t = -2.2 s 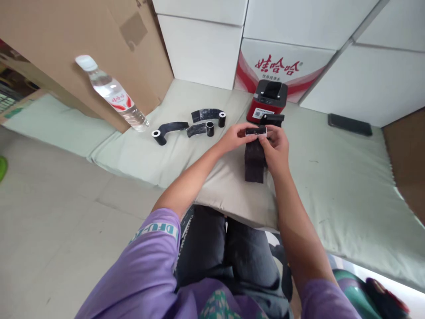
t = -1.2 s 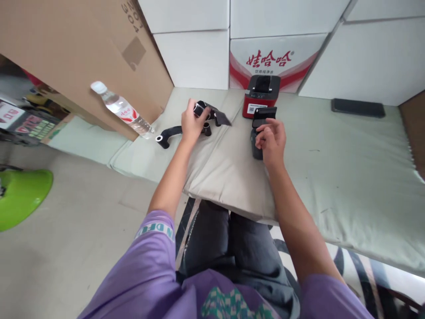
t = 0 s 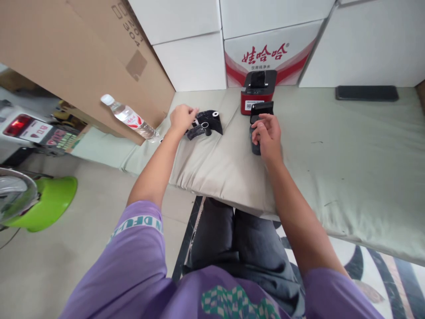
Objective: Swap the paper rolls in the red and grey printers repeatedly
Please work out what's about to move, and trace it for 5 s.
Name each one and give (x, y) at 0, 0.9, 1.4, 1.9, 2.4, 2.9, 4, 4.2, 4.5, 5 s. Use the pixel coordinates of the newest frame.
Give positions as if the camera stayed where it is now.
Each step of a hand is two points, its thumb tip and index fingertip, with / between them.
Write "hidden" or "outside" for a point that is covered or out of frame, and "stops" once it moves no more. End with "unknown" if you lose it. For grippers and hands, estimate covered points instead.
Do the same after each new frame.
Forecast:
grey portable printer: (258, 133) (258, 133) (258, 133) (258, 133) (258, 133) (258, 133) (263, 139) stops
small black paper roll: hidden (156, 133) (230, 128) (254, 118) (262, 123) (266, 123) hidden hidden hidden hidden
left hand: (198, 111)/(194, 117) (165, 127)/(161, 126) (237, 103)/(241, 117) (257, 127)/(262, 117) (262, 129)/(267, 122) (270, 116)/(268, 123) (255, 129)/(259, 125) (257, 127)/(254, 122) (257, 130)/(255, 122) (253, 128)/(255, 124)
right hand: (259, 120)/(259, 118) (271, 115)/(268, 115) (327, 116)/(308, 120) (310, 115)/(297, 119) (306, 115)/(295, 118) (305, 111)/(292, 116) (268, 125)/(266, 116) (267, 126)/(266, 117) (267, 129)/(269, 115) (275, 134)/(278, 127)

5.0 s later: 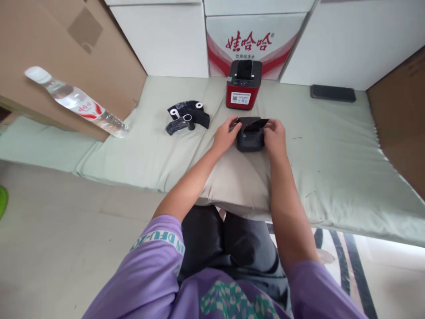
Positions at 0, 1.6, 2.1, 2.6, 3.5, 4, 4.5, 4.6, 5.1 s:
grey portable printer: (251, 135) (282, 99) stops
red printer with black lid: (244, 85) (245, 86) (249, 103) (246, 125) (249, 130) (249, 124) stops
white paper roll with black tail: hidden hidden hidden hidden (249, 124) (249, 124) (248, 122) (247, 122) (208, 73)
left hand: (240, 123)/(241, 118) (236, 82)/(231, 81) (235, 104)/(238, 103) unknown
right hand: (261, 129)/(263, 122) (245, 96)/(258, 78) (244, 124)/(260, 103) (270, 120)/(272, 112) unknown

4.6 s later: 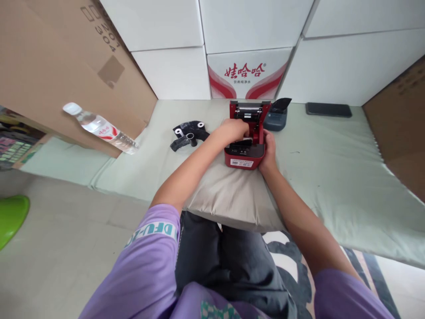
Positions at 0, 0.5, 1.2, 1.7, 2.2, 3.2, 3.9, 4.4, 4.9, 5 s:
black paper roll with white end: (201, 127) (201, 127) (201, 127) (201, 125) (203, 70) (245, 137) (246, 140) (243, 139) hidden hidden
white paper roll with black tail: (244, 138) (206, 100) (187, 117) hidden hidden (188, 120) stops
left hand: (247, 139)/(246, 138) (217, 102)/(213, 95) (192, 115)/(187, 112) (201, 132)/(206, 126) (207, 80)/(213, 88) (250, 124)/(245, 137) (244, 142)/(245, 145) (237, 154)/(243, 153) (235, 156)/(241, 154) (233, 155)/(240, 153)
right hand: (270, 132)/(262, 130) (269, 132)/(262, 130) (265, 133)/(261, 130) (265, 132)/(260, 130) (264, 131)/(260, 130) (265, 131)/(259, 127) (265, 131)/(261, 122) (266, 119)/(268, 100) (270, 124)/(261, 123) (271, 125)/(264, 130)

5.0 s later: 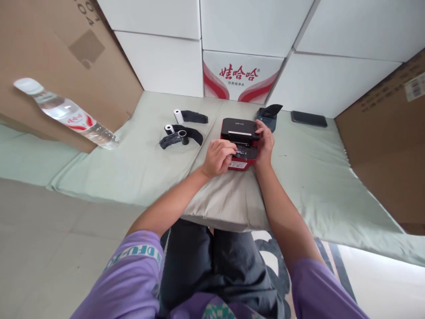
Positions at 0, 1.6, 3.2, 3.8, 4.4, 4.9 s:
grey portable printer: (267, 119) (267, 119) (267, 119) (269, 121) (266, 122) (246, 149)
red printer with black lid: (239, 144) (237, 145) (238, 107) (235, 108) stops
left hand: (230, 156)/(236, 154) (231, 142)/(228, 142) (223, 94)/(225, 85) (217, 114)/(216, 105) (232, 139)/(237, 131) (232, 137)/(239, 137)
right hand: (266, 129)/(257, 133) (256, 134)/(251, 123) (231, 114)/(245, 102) (246, 113)/(258, 102) (256, 133)/(285, 116) (235, 162)/(259, 137)

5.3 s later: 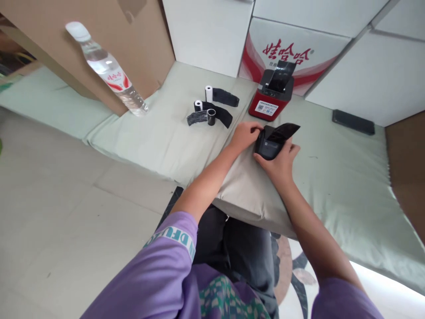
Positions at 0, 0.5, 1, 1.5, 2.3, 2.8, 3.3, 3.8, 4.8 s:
left hand: (257, 130)/(265, 131) (246, 147)/(264, 137) (247, 148)/(264, 138) (247, 149)/(259, 138) (247, 147)/(260, 138) (247, 147)/(260, 138) (246, 141)/(254, 133) (252, 140)/(254, 143) (251, 143)/(260, 137)
right hand: (254, 158)/(283, 135) (287, 146)/(286, 131) (285, 143)/(284, 132) (285, 146)/(288, 132) (286, 139)/(289, 132) (292, 137)/(290, 132) (294, 137)/(293, 133) (289, 137)/(289, 133) (287, 138)/(289, 134)

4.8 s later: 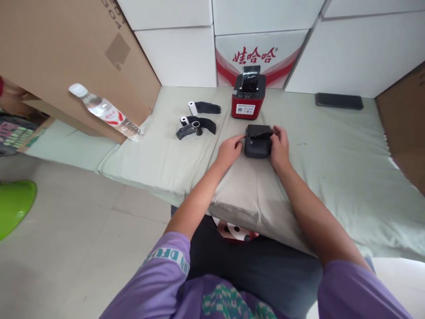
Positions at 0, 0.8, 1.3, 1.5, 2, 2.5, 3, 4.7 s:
small black paper roll: hidden hidden (258, 131) (258, 131) (261, 129) (260, 128) (185, 94) (193, 109)
left hand: (239, 143)/(247, 136) (240, 144)/(246, 137) (241, 143)/(255, 140) (239, 142)/(252, 138) (256, 131)/(260, 131) (257, 133)/(260, 127) (193, 97)/(192, 91) (192, 115)/(193, 114)
right hand: (269, 132)/(272, 127) (267, 132)/(270, 126) (269, 125)/(266, 125) (269, 126)/(263, 124) (276, 124)/(273, 125) (271, 127)/(270, 126) stops

